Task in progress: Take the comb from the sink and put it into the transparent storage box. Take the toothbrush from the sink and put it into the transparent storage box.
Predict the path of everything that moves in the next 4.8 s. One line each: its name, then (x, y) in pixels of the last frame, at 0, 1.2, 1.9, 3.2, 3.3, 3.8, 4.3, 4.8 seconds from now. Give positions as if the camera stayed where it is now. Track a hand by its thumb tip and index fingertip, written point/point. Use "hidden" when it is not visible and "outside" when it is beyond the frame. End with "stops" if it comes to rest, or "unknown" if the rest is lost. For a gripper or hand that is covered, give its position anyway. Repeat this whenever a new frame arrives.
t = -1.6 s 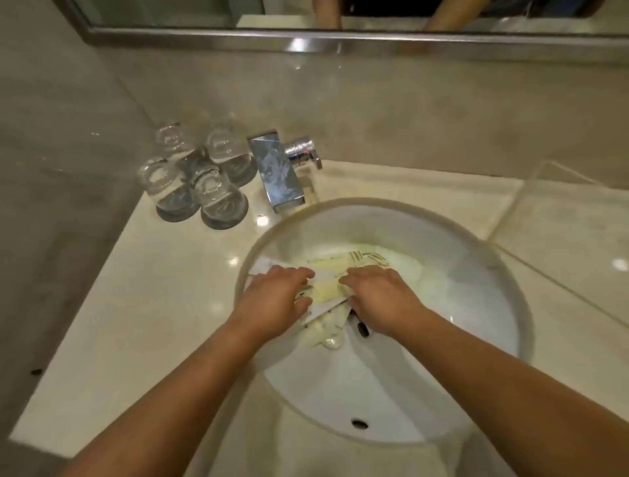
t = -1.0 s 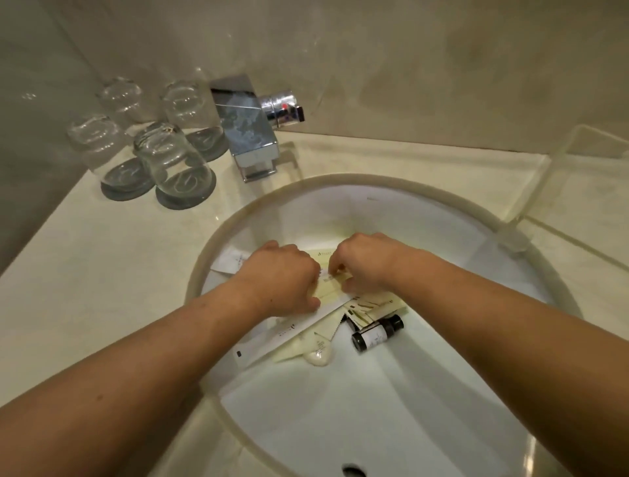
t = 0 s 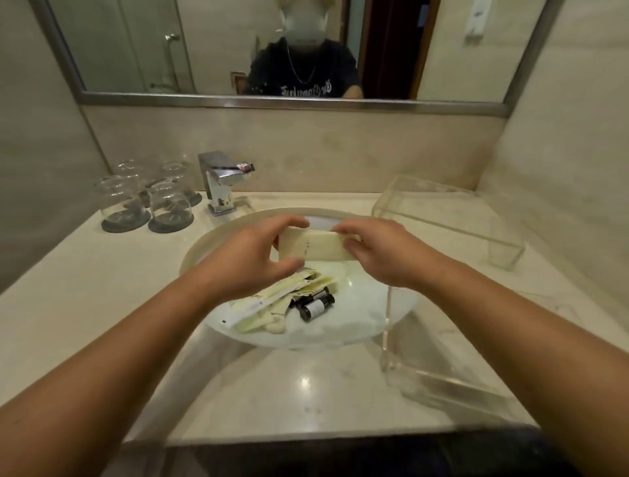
long pale yellow comb packet: (319, 245) (449, 310) (447, 303) (456, 305) stops
long pale yellow toothbrush packet: hidden hidden hidden hidden hidden hidden (273, 276) (271, 240)
long pale yellow toothbrush packet: hidden hidden hidden hidden hidden hidden (258, 309) (265, 295)
left hand: (304, 260)/(309, 225) (429, 308)/(435, 281) (425, 299)/(431, 288) (274, 276)/(275, 269) (276, 284)/(275, 276) (258, 284)/(261, 284) (250, 263)/(252, 259) (265, 281)/(264, 276)
right hand: (347, 239)/(331, 233) (479, 327)/(473, 295) (476, 315)/(470, 299) (300, 266)/(296, 261) (300, 269)/(295, 267) (286, 266)/(281, 261) (278, 273)/(268, 266) (283, 243)/(284, 243)

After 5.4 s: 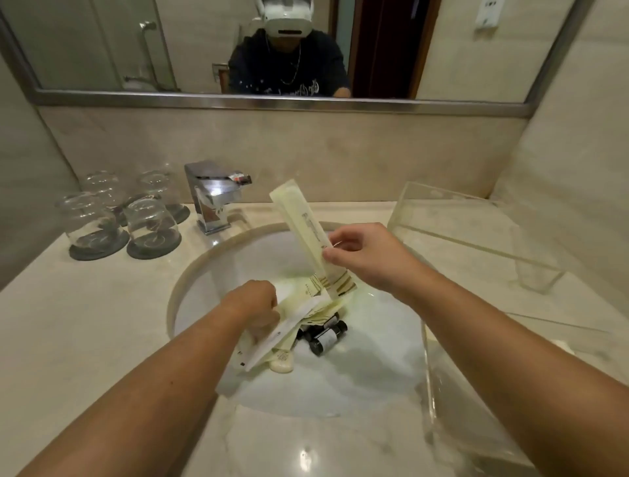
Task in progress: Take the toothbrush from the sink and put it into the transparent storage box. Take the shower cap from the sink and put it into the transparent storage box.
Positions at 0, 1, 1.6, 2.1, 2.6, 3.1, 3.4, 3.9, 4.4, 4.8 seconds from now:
long pale yellow toothbrush packet: (313, 237) (615, 284) (600, 365) (542, 398) (531, 385) (528, 378) (524, 378) (515, 376) stops
long pale yellow toothbrush packet: (285, 307) (452, 266) (524, 388) hidden hidden hidden hidden hidden hidden hidden
left hand: (273, 314)/(269, 312) (393, 268)/(399, 254) (466, 355)/(480, 340) (488, 388)/(487, 357) (480, 378)/(482, 359) (475, 372)/(479, 355) (479, 370)/(479, 355) (458, 349)/(462, 325) (291, 315)/(301, 294) (290, 300)/(294, 287)
right hand: (324, 252)/(320, 249) (625, 307)/(626, 295) (612, 378)/(609, 368) (568, 422)/(550, 379) (565, 413)/(557, 372) (554, 396)/(548, 379) (554, 399)/(544, 375) (533, 366)/(522, 336) (356, 336)/(349, 312) (328, 323)/(317, 301)

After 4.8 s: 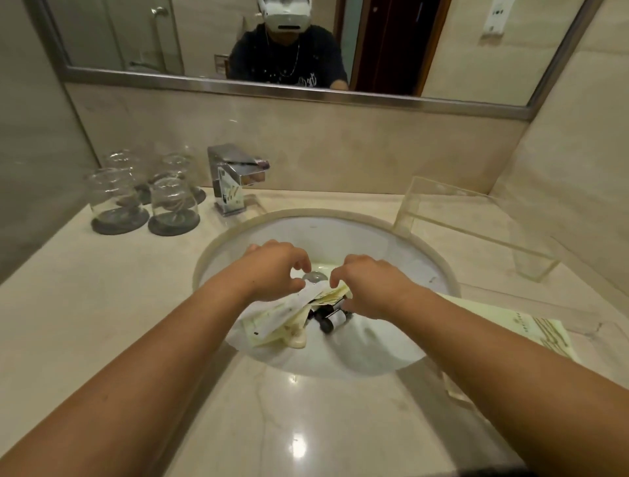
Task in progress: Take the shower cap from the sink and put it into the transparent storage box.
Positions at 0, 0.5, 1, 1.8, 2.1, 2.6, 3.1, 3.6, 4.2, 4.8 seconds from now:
square pale shower cap sachet: (332, 294) (322, 297) (326, 283) (374, 255) (423, 269) (520, 328) (506, 367) (503, 369) (503, 369) (494, 372)
left hand: (306, 278)/(310, 267) (308, 277)/(311, 273) (308, 275)/(311, 272) (366, 245)/(369, 223) (421, 257)/(423, 229) (487, 309)/(489, 288) (481, 347)/(485, 329) (478, 349)/(480, 339) (478, 346)/(483, 337) (442, 293)/(448, 284)
right hand: (342, 300)/(330, 281) (343, 291)/(326, 285) (348, 281)/(334, 281) (408, 237)/(408, 224) (460, 251)/(458, 236) (528, 316)/(522, 287) (506, 361)/(509, 342) (504, 372)/(498, 343) (502, 372)/(498, 345) (469, 310)/(460, 288)

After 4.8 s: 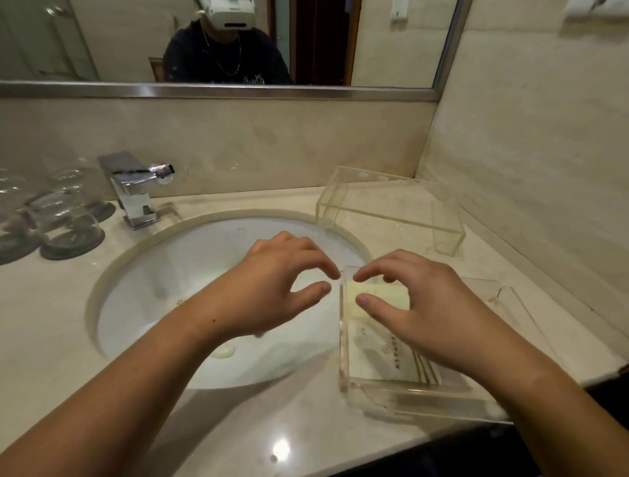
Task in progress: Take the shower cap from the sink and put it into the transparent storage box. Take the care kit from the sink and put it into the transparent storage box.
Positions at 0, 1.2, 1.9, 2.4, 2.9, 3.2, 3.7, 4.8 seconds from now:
square pale care kit sachet: hidden (221, 334) (221, 327) (210, 307) (221, 293) (253, 278) (374, 273) (496, 353)
square pale care kit sachet: (184, 334) (184, 334) (184, 347) (188, 310) (161, 286) (190, 275) (303, 260) (414, 297)
long white razor packet: (220, 318) (220, 318) (216, 316) (210, 292) (220, 309) stops
left hand: (332, 284)/(342, 273) (175, 325)/(213, 299) (180, 371)/(202, 315) (182, 302)/(191, 266) (162, 249)/(182, 231) (183, 232)/(205, 213) (281, 227)/(304, 199) (380, 260)/(398, 237)
right hand: (354, 297)/(350, 276) (233, 327)/(223, 310) (230, 315)/(227, 317) (229, 303)/(224, 300) (240, 259)/(236, 259) (275, 240)/(273, 240) (389, 231)/(380, 236) (470, 340)/(454, 328)

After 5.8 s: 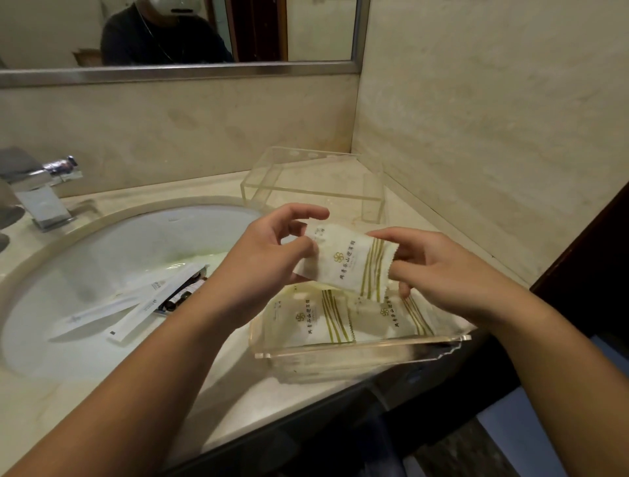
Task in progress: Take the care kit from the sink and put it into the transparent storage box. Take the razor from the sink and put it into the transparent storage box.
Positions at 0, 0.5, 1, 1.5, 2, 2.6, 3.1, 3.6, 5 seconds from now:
square pale care kit sachet: (346, 260) (386, 294) (388, 312) (381, 314) (378, 313) (386, 314) stops
long white razor packet: (155, 301) (155, 301) (155, 301) (155, 301) (155, 301) (155, 301) (155, 301) (151, 307) (174, 224)
long white razor packet: (102, 311) (102, 311) (102, 311) (102, 311) (102, 311) (102, 311) (111, 306) (121, 301) (115, 265)
left hand: (313, 249)/(334, 217) (359, 266)/(367, 253) (365, 299)/(371, 282) (363, 306)/(372, 289) (360, 306)/(370, 285) (280, 263)/(292, 232) (132, 284)/(147, 260) (110, 310)/(120, 282) (117, 275)/(117, 251)
right hand: (382, 264)/(359, 242) (401, 267)/(386, 262) (391, 293)/(381, 274) (383, 316)/(373, 290) (380, 315)/(371, 290) (306, 263)/(298, 231) (165, 274)/(165, 254) (151, 304)/(142, 291) (159, 208)/(159, 212)

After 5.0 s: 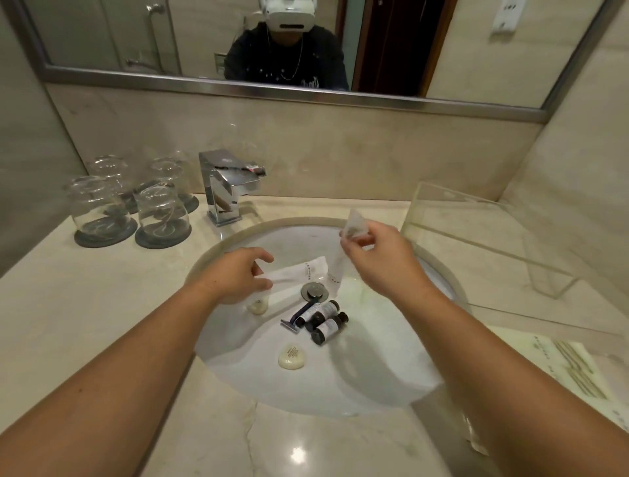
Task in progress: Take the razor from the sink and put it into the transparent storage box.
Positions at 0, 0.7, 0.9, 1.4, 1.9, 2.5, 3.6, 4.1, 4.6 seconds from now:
long white razor packet: (346, 251) (531, 270) outside outside outside (566, 346) (539, 359) stops
long white razor packet: (280, 276) (428, 277) (523, 301) outside (626, 355) (626, 355) (569, 348) (550, 344) (540, 339)
left hand: (273, 284)/(273, 259) (377, 278)/(379, 255) (442, 288)/(445, 263) (530, 329)/(528, 314) (478, 300)/(498, 282) (482, 329)/(489, 319) (491, 350)/(483, 345) (491, 353)/(478, 346) (492, 328)/(492, 320)
right hand: (346, 235)/(342, 238) (574, 257)/(559, 249) outside outside (625, 279)/(601, 238) (517, 328)/(502, 304) (573, 364)/(550, 349) (575, 375)/(550, 350) (551, 342)/(527, 306)

